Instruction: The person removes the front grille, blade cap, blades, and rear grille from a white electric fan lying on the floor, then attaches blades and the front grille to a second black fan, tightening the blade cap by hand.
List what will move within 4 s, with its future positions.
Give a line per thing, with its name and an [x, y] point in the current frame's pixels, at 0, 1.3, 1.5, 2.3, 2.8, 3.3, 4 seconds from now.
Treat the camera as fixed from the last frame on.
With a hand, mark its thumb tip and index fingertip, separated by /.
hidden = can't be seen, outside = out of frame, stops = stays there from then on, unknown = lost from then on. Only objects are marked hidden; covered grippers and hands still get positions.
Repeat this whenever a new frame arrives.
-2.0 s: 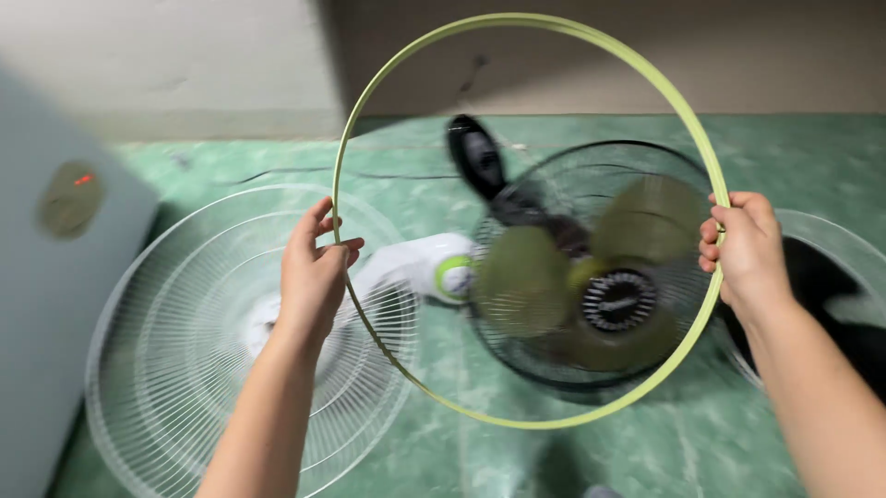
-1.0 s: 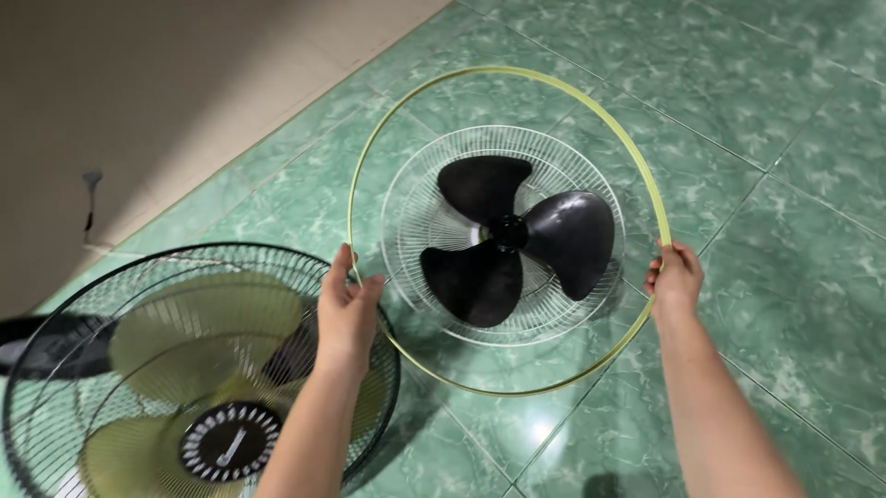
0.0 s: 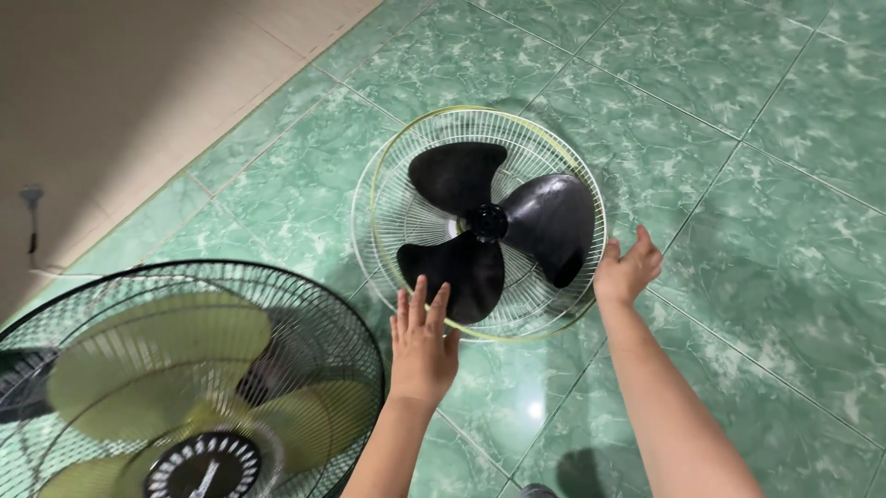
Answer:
left hand: [452, 331]/[444, 285] outside outside outside outside outside outside
right hand: [613, 238]/[646, 221] outside outside outside [125, 495]/[136, 465] [117, 494]/[128, 485] outside/[91, 488]

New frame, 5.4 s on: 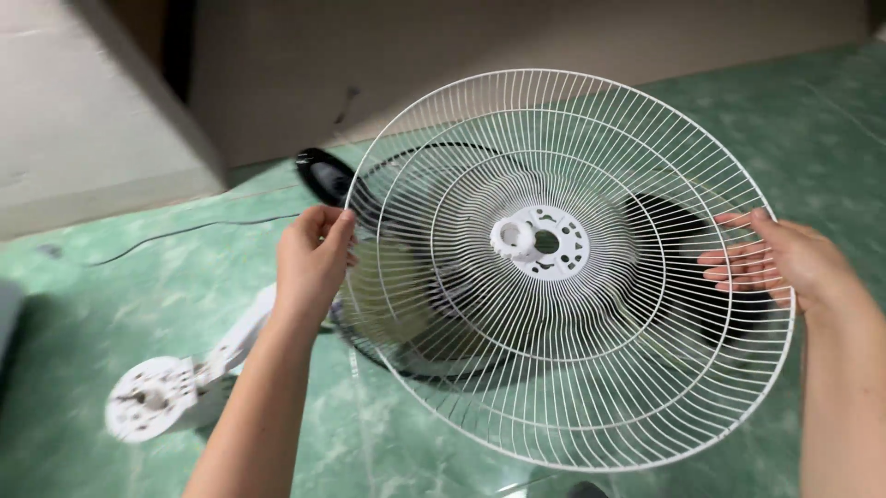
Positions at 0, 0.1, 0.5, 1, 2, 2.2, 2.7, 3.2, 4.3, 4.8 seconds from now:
white rear grille with perforated hub: [548, 245] [594, 242] [704, 245] [686, 262] stops
white plastic lock nut: [511, 237] [554, 232] [671, 226] [669, 245] [678, 245] stops
black fan with green blades: [436, 270] [436, 270] [436, 270] [436, 270] [436, 270] [436, 270] [436, 270] [436, 270] [455, 265] [479, 261]
black Cosmos front grille: [454, 293] [454, 293] [454, 293] [454, 293] [454, 293] [454, 293] [454, 293] [454, 293] [473, 294] [501, 291]
black rim ring: [443, 263] [443, 263] [443, 263] [443, 263] [443, 263] [443, 263] [443, 263] [443, 263] [465, 252] [487, 248]
left hand: [350, 212]/[351, 224] [406, 207]/[400, 206] [573, 231]/[550, 198] [587, 299]/[565, 256] [609, 298]/[605, 253] [613, 273]/[616, 222] [403, 208]/[384, 168] [342, 247]/[339, 248] [341, 277]/[348, 288] [359, 260]/[372, 275]
right hand: [757, 209]/[717, 220] [803, 225]/[758, 234] [882, 314]/[835, 314] [792, 358]/[769, 354] [745, 338]/[809, 341] [713, 292]/[767, 270] [584, 225]/[594, 204] [567, 193]/[572, 181] [602, 205]/[591, 217] [623, 207]/[610, 217]

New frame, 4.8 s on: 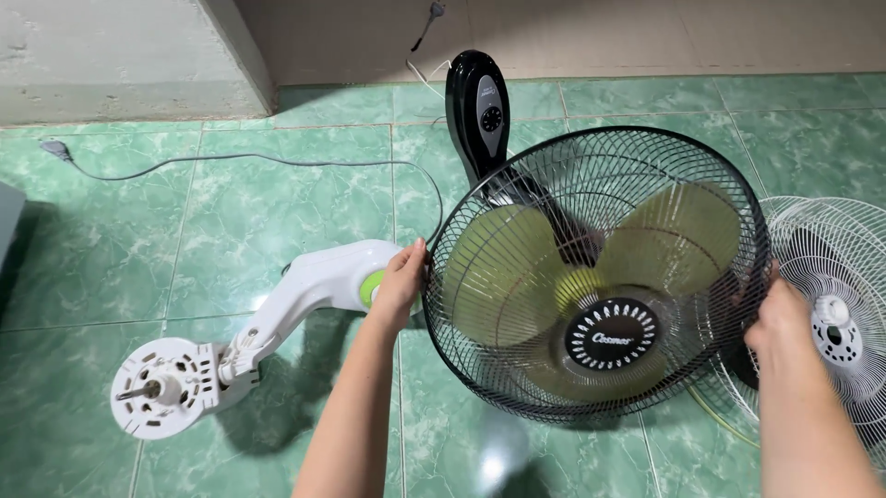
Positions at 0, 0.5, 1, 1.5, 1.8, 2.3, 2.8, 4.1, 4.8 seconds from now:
black fan with green blades: [577, 281] [592, 287] [567, 288] [560, 294] [576, 296] [618, 310] [602, 300] [489, 294] [499, 289]
black Cosmos front grille: [611, 335] [626, 342] [594, 346] [573, 359] [593, 358] [660, 368] [643, 353] [518, 348] [510, 343]
black rim ring: [597, 270] [609, 273] [589, 276] [581, 292] [577, 292] [628, 303] [601, 292] [490, 287] [499, 278]
left hand: [421, 240]/[432, 259] [424, 229]/[437, 259] [399, 221]/[415, 248] [481, 165]/[465, 176] [479, 197]/[464, 194] [508, 210]/[490, 219] [508, 191]/[481, 211] [588, 316]/[556, 223] [580, 318]/[550, 227]
right hand: [774, 248]/[750, 255] [780, 270]/[759, 276] [776, 271]/[751, 289] [671, 370]/[662, 374] [659, 389]/[644, 398] [630, 461]/[639, 469] [704, 180]/[707, 148] [527, 120]/[563, 170] [519, 152]/[561, 184]

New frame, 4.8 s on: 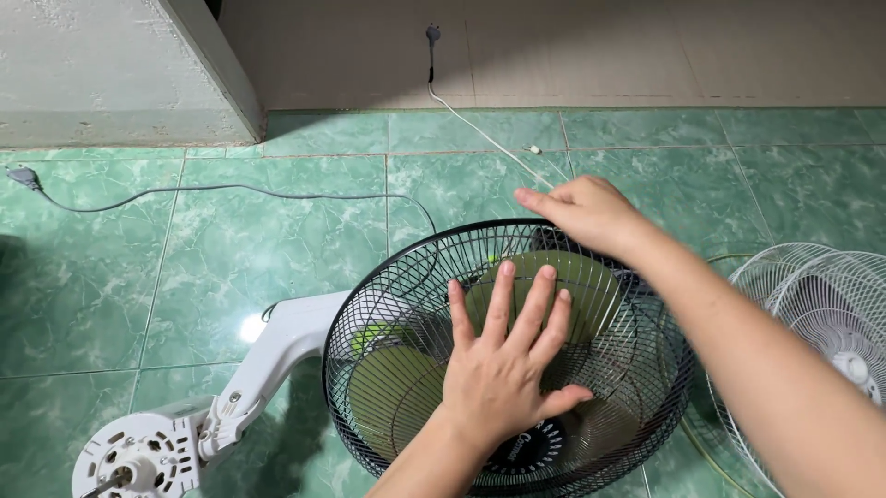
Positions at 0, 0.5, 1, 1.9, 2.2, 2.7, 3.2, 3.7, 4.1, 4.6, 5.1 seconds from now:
black fan with green blades: [505, 360] [513, 363] [500, 365] [506, 368] [510, 365] [512, 364] [528, 368] stops
black Cosmos front grille: [521, 440] [518, 438] [506, 436] [523, 444] [524, 439] [545, 414] [576, 417] [589, 421] [585, 428] [583, 424] [574, 412]
black rim ring: [507, 357] [508, 357] [500, 353] [502, 358] [515, 357] [521, 337] [547, 342] [556, 348] [543, 368] [537, 434] [537, 434]
left hand: [592, 392]/[560, 292] [552, 270]/[541, 218] [532, 220]/[516, 221] [515, 185]/[499, 199] [478, 199]/[468, 209] [381, 280]/[396, 278] [423, 273]/[424, 271] [419, 267]/[417, 271] [400, 282]/[408, 263] [397, 315]/[397, 305] [377, 339]/[404, 300]
right hand: [524, 200]/[568, 232] [584, 214]/[572, 225] [577, 228]/[569, 236] [597, 185]/[584, 200] [617, 187]/[609, 197] [677, 307]/[691, 279] [489, 244]/[497, 207] [469, 228]/[490, 222] [467, 210]/[488, 210] [546, 185]/[548, 182] [696, 360]/[722, 339]

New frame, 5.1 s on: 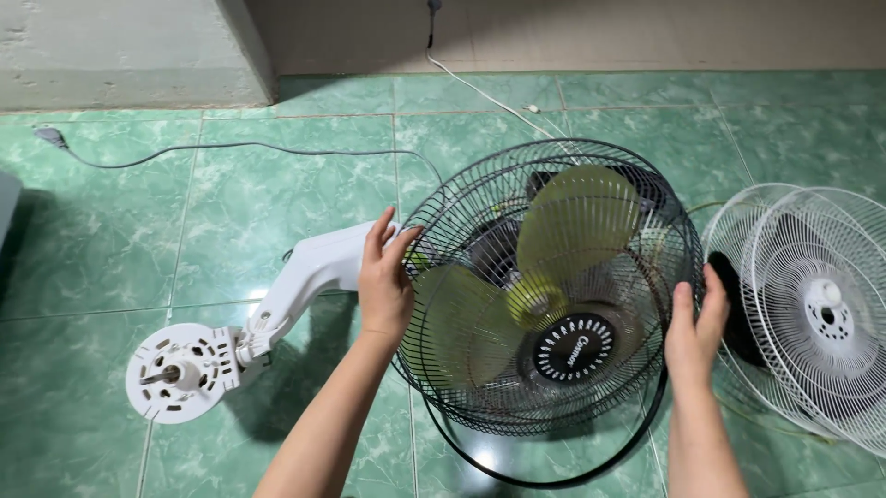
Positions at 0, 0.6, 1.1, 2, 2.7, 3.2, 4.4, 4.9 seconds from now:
black Cosmos front grille: [573, 347] [569, 343] [714, 297] outside outside outside stops
black rim ring: [543, 360] [543, 360] [543, 360] [543, 360] [543, 360] [543, 360] [512, 334] [506, 259]
left hand: [392, 272]/[416, 232] [433, 243]/[414, 229] [692, 69]/[640, 66] outside [761, 495]/[830, 495] [744, 475]/[799, 454] [546, 477]/[552, 455] [575, 460]/[556, 443]
right hand: [683, 286]/[707, 267] [701, 308]/[694, 292] outside outside outside outside [622, 366]/[616, 357] [660, 309]/[652, 288]

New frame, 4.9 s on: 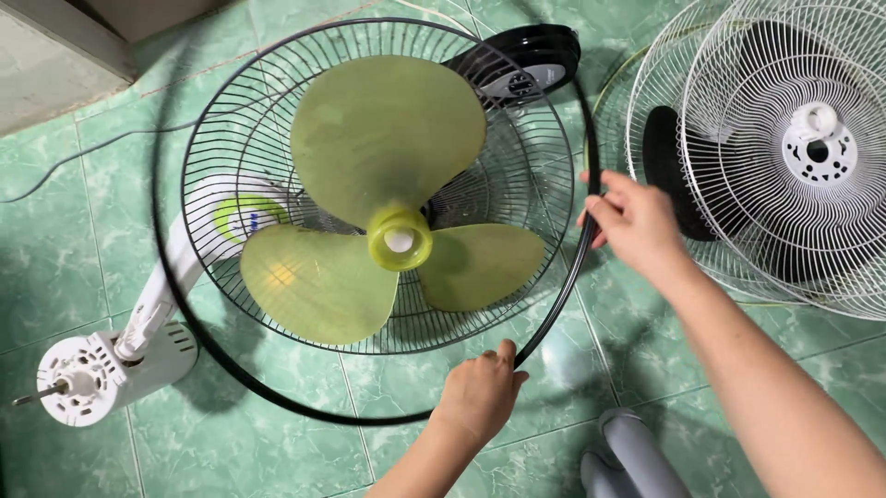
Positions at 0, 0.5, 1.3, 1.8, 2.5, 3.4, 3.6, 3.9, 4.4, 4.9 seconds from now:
black rim ring: [377, 194] [420, 90] outside outside outside outside outside outside outside hidden
left hand: [519, 375]/[499, 363] [487, 308]/[495, 295] [754, 293]/[781, 271] [804, 382]/outside [809, 426]/outside [837, 437]/outside [793, 396]/[877, 388] [707, 321]/[772, 292] [462, 230]/[483, 178] [295, 228]/[268, 193]
right hand: [588, 200]/[580, 176] [645, 163]/[639, 142] outside outside outside outside [857, 394]/outside [777, 313]/[808, 266] [570, 224]/[574, 176] [435, 240]/[449, 212]

